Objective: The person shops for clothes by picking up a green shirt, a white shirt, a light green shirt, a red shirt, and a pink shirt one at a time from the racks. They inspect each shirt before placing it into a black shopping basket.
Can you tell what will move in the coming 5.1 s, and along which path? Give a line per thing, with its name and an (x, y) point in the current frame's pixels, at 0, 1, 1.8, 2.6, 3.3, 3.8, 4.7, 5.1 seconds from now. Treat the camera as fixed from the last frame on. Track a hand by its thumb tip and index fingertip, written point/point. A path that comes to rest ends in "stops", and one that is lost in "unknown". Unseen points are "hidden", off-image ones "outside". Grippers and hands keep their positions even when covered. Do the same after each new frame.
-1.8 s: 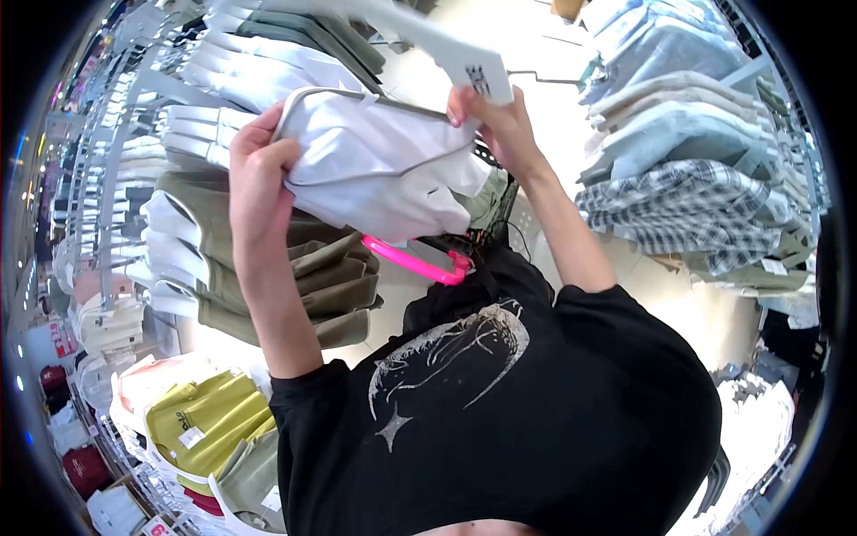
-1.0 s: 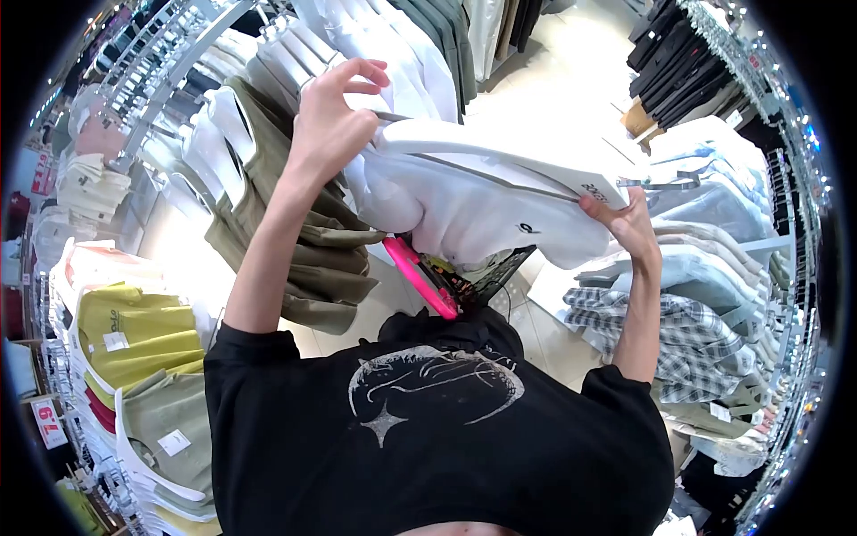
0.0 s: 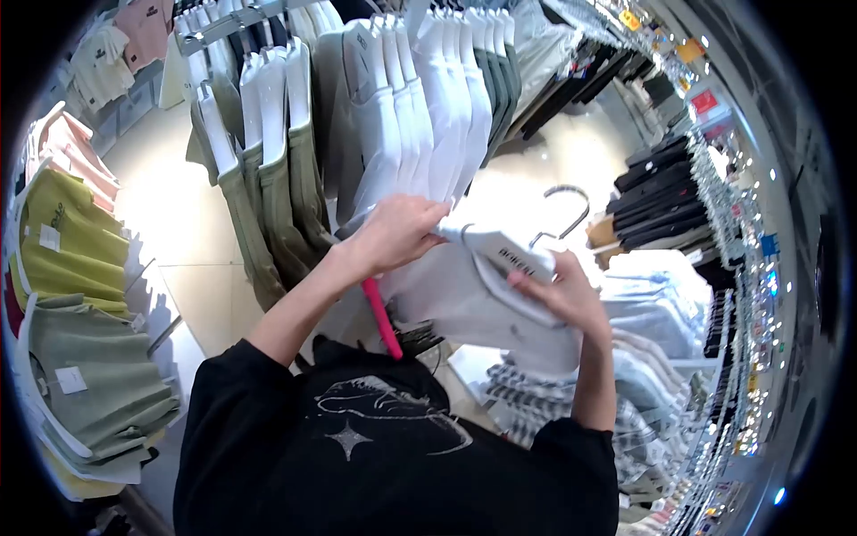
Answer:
white T-shirt with olive trim: (469, 297) (372, 158) (348, 209) (348, 216) stops
white plastic hanger: (509, 255) (352, 35) (337, 69) (337, 69) (337, 69) (337, 69) (337, 69) hidden
black shopping basket with pink handle: (412, 335) (412, 335) (412, 335) (511, 283) (526, 260) (487, 273) (432, 388) (380, 413)
left hand: (445, 243)/(439, 221) (356, 218)/(371, 213) (361, 286)/(364, 271) (441, 257)/(450, 240) (519, 277)/(513, 278) (503, 310)/(494, 316) (483, 459)/(470, 454) (459, 483)/(442, 481)
right hand: (511, 280)/(516, 267) (328, 35)/(355, 47) (381, 296)/(399, 270) (444, 321)/(446, 301) (523, 323)/(522, 314) (513, 333)/(516, 333) (499, 447)/(496, 441) (470, 462)/(468, 457)

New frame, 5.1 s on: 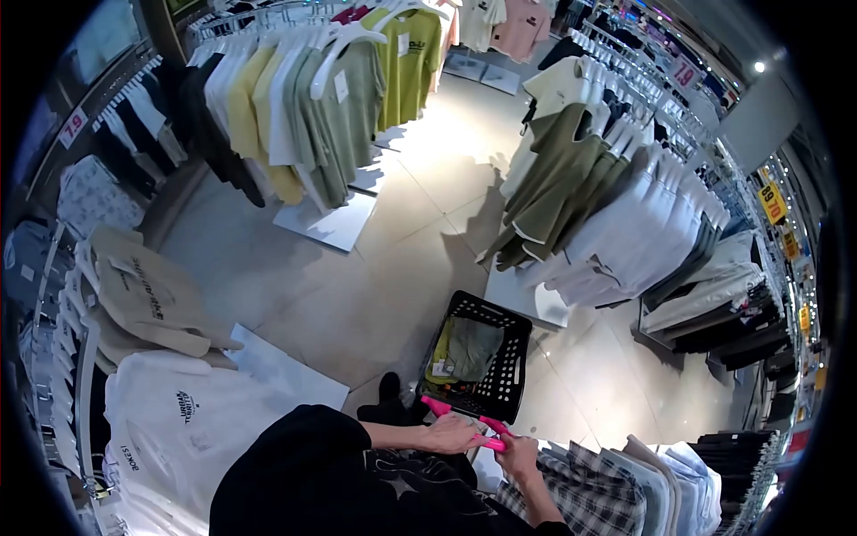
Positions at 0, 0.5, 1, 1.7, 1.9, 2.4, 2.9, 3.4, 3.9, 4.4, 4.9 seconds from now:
black shopping basket with pink handle: (478, 356) (414, 308) (393, 245) (407, 192) (406, 200) (409, 166) (419, 162) stops
pale sage green T-shirt: (473, 348) (473, 348) (473, 348) (410, 233) (410, 239) (403, 203) (405, 161) (411, 146) (412, 100) (396, 106) (388, 127)
left hand: (485, 443)/(465, 436) (419, 364)/(409, 373) (361, 275)/(362, 278) (385, 225)/(385, 225) (389, 213)/(384, 226) (381, 208)/(384, 206) (362, 152)/(378, 162) (389, 99)/(390, 85) (397, 84)/(392, 67) (366, 96)/(359, 98) (355, 135)/(346, 132)
right hand: (496, 447)/(500, 442) (439, 385)/(440, 370) (398, 300)/(402, 297) (414, 229)/(419, 228) (412, 226)/(417, 228) (414, 197)/(415, 200) (441, 119)/(436, 122) (460, 141)/(460, 144) (437, 83)/(434, 85) (425, 75)/(422, 83) (382, 65)/(391, 68)

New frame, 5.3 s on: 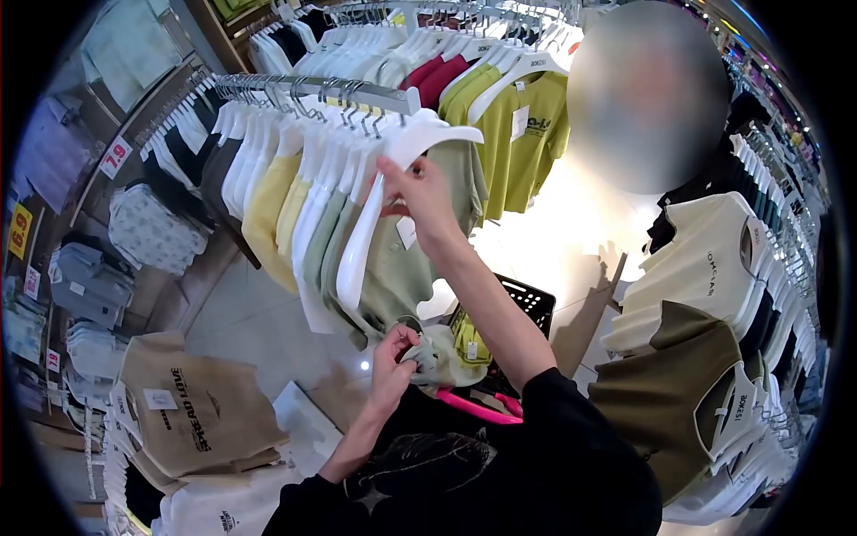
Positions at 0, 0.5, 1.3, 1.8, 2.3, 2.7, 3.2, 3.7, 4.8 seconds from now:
pale sage green T-shirt: (431, 352) (419, 343) (445, 332) (395, 330) (418, 341) (423, 347) (431, 337) (434, 240) (434, 228)
white plastic hanger: (402, 150) (535, 248) (501, 282) (451, 277) (411, 312) (394, 316) (430, 305) (412, 152) (403, 159)
left hand: (414, 365)/(416, 345) (389, 342)/(399, 311) (428, 332)/(443, 275) (375, 330)/(383, 277) (350, 355)/(349, 322) (342, 361)/(348, 332) (378, 345)/(396, 308) (386, 228)/(374, 190) (527, 350)/(637, 366)
right hand: (385, 160)/(391, 161) (535, 241)/(534, 230) (458, 310)/(475, 291) (488, 311)/(487, 304) (554, 314)/(549, 307) (559, 319)/(554, 312) (526, 271)/(517, 264) (570, 293)/(564, 291) (487, 407)/(499, 394)

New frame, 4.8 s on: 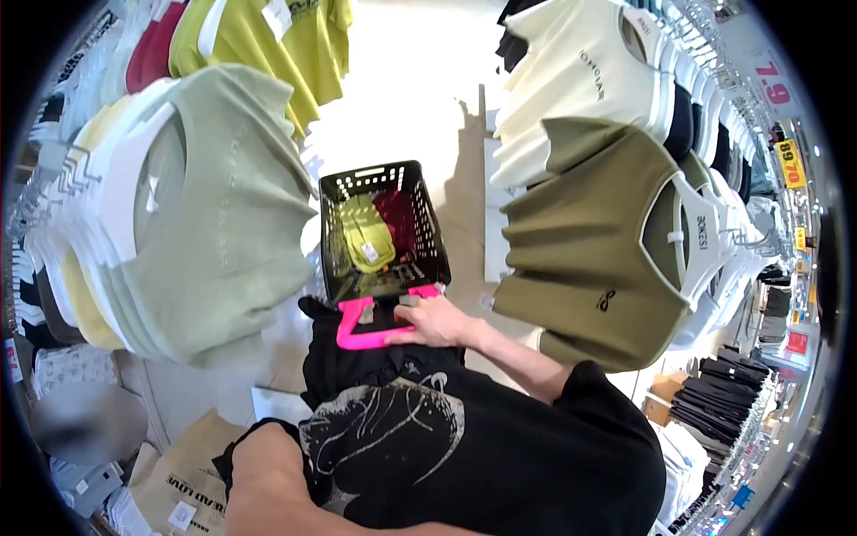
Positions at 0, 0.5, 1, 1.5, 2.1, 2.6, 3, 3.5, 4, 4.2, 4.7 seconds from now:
black shopping basket with pink handle: (382, 230) (378, 185) (362, 116) (367, 73) (401, 37) (393, 58) (404, 41) (404, 49) stops
lime green T-shirt: (363, 234) (363, 234) (363, 234) (363, 234) (363, 234) (380, 147) (375, 127) (392, 54) outside outside outside
right hand: (390, 343)/(400, 315) (371, 275)/(396, 260) (362, 157)/(382, 160) (363, 85)/(387, 105) (389, 53)/(386, 62) (381, 103)/(383, 108) (383, 97)/(381, 98) outside unknown

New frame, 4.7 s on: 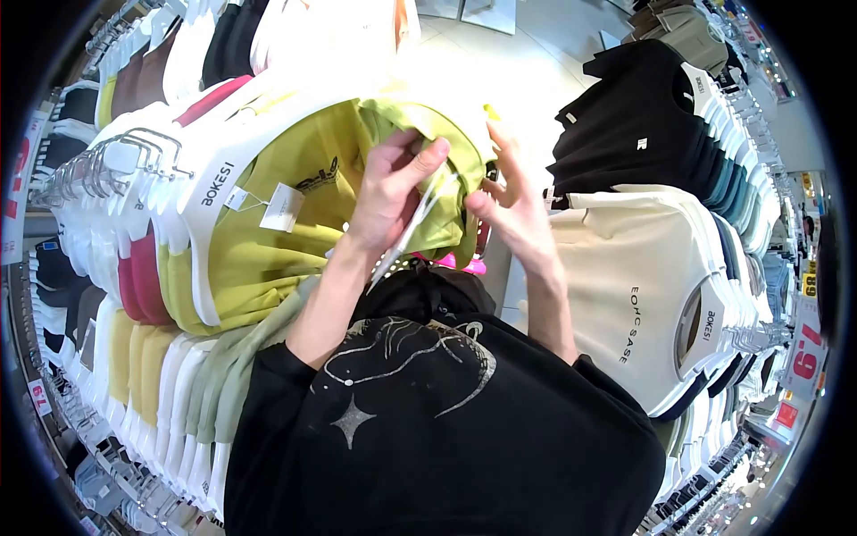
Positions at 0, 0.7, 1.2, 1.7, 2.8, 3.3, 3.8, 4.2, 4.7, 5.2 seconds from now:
lime green T-shirt: (435, 167) (467, 176) (444, 207) (397, 203) (364, 199) (320, 211) (324, 223) (343, 223) (377, 227) (356, 237)
white plastic hanger: (225, 181) (225, 181) (225, 181) (245, 133) (416, 128) (363, 118) (290, 151) (320, 177) (390, 146) (368, 164)
left hand: (439, 141)/(448, 125) (421, 167)/(409, 142) (354, 233)/(372, 221) (345, 241)/(357, 222) (392, 166)/(386, 129) (361, 169)/(351, 135) (300, 229)/(289, 204) (323, 248)/(303, 206) (400, 184)/(382, 164) (371, 206)/(363, 185)
right hand: (466, 183)/(489, 123) (477, 110)/(450, 118) (355, 167)/(361, 131) (262, 127)/(241, 93) (481, 127)/(469, 103) (411, 156)/(411, 141) (457, 152)/(434, 139) (473, 121)/(461, 117) (473, 153)/(451, 148) (406, 209)/(412, 189)

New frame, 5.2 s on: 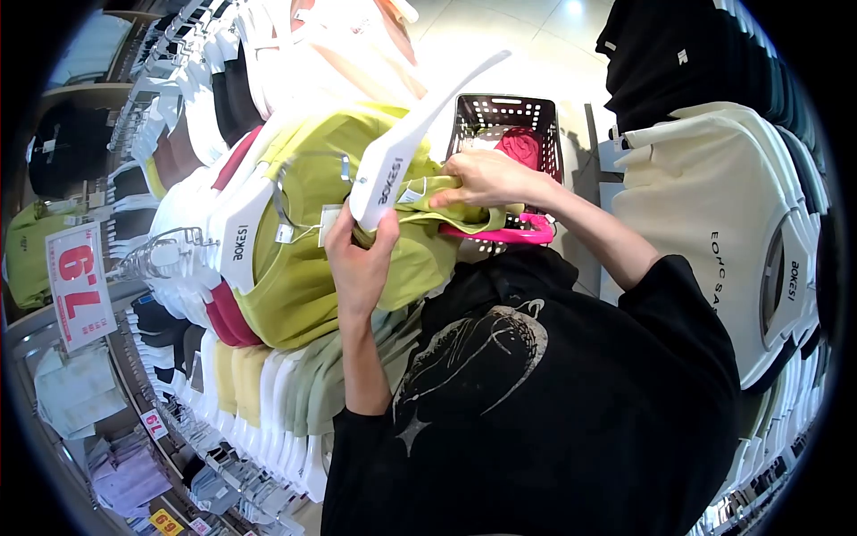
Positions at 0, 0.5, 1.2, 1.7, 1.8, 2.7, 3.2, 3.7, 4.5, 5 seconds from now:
black shopping basket with pink handle: (506, 154) (506, 154) (506, 154) (506, 154) (506, 154) (506, 154) (506, 154) (506, 154) (494, 147) (491, 89)
lime green T-shirt: (422, 228) (433, 213) (451, 193) (432, 206) (431, 205) (437, 183) (419, 199) (343, 230) (352, 198) (355, 223)
white plastic hanger: (391, 167) (385, 207) (382, 232) (363, 237) (360, 239) (364, 239) (404, 180) (286, 182) (257, 238) (257, 238)
left hand: (389, 216)/(378, 197) (381, 237)/(363, 213) (372, 264)/(358, 238) (357, 267)/(346, 265) (356, 269)/(345, 266) (361, 262)/(346, 239) (389, 228)/(362, 195) (307, 299)/(282, 296) (373, 247)/(359, 232) (396, 192)/(371, 172)
right hand: (441, 200)/(446, 176) (446, 127)/(439, 116) (498, 85)/(475, 71) (501, 92)/(469, 67) (503, 96)/(468, 69) (440, 99)/(429, 84) (439, 152)/(426, 123) (303, 155)/(299, 126) (461, 236)/(467, 217) (477, 161)/(479, 150)

